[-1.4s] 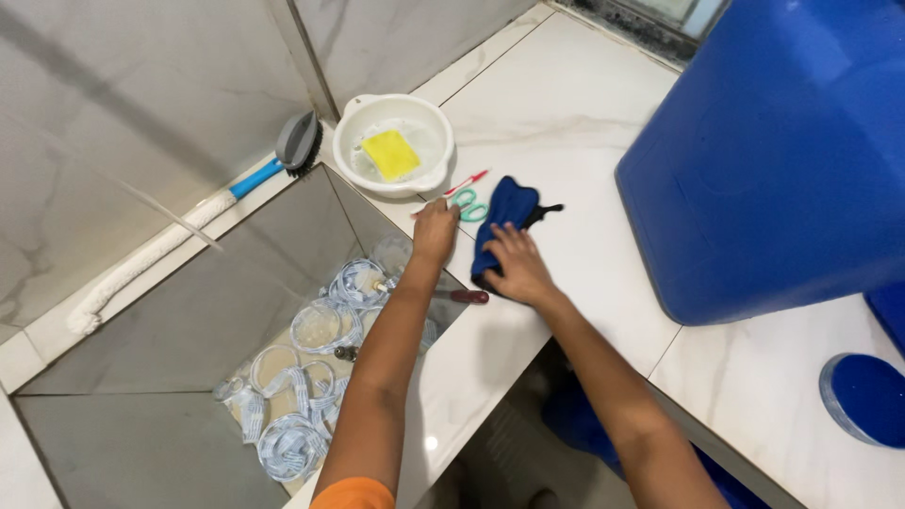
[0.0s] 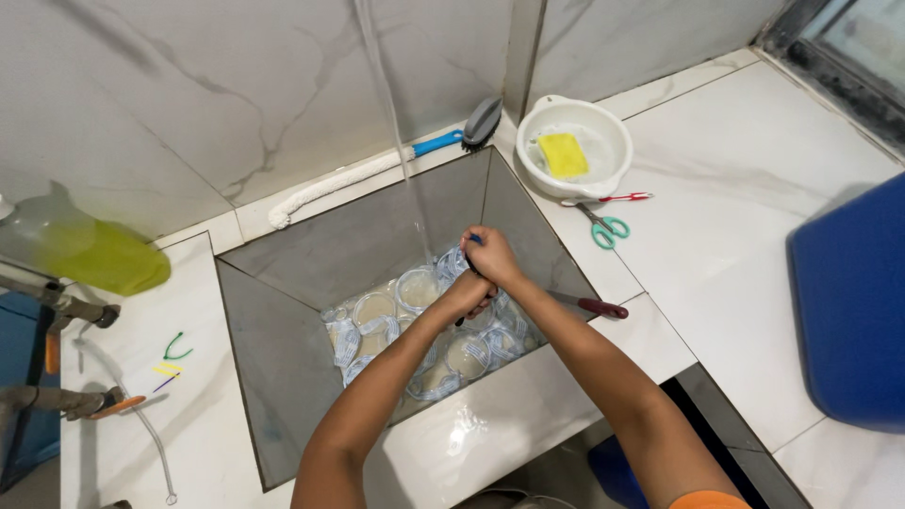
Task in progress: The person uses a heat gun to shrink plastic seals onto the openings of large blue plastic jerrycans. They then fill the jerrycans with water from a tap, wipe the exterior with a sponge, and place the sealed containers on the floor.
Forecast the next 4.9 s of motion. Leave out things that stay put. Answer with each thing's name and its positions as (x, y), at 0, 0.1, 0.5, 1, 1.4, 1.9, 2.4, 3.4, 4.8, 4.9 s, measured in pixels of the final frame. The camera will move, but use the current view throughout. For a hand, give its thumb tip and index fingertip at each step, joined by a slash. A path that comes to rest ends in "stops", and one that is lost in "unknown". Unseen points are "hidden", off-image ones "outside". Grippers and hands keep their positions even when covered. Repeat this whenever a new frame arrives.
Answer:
dark blue cleaning cloth: (477, 271) (488, 269) (593, 254) (728, 322) outside outside outside hidden outside outside
round blue jerrycan cap: outside outside outside outside outside outside outside (769, 354) (803, 291) (812, 289)
left hand: (496, 288)/(488, 295) (495, 283)/(488, 282) (548, 254)/(550, 221) (741, 292)/(737, 297) (729, 307)/(747, 305) (737, 424)/(742, 417) outside (725, 379)/(686, 288) (725, 288)/(705, 224) (731, 286)/(710, 225)
right hand: (467, 240)/(459, 240) (485, 232)/(475, 228) (651, 232)/(627, 223) (740, 323)/(772, 297) outside outside outside outside (839, 369)/(895, 336) outside

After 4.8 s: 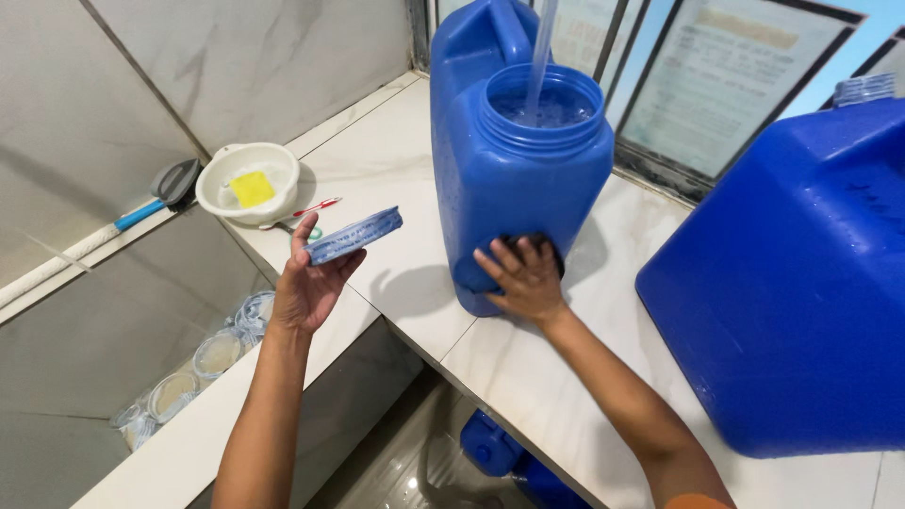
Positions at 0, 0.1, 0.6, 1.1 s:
dark blue cleaning cloth: (512, 263) (543, 229) (565, 271) (582, 275)
round blue jerrycan cap: (353, 236) (358, 233) (394, 218) (391, 204)
left hand: (304, 253)/(314, 211) (305, 250)/(318, 211) (335, 219)/(362, 206) (331, 212)/(368, 197)
right hand: (473, 284)/(473, 246) (491, 259)/(509, 212) (589, 256)/(579, 248) (577, 207)/(592, 198)

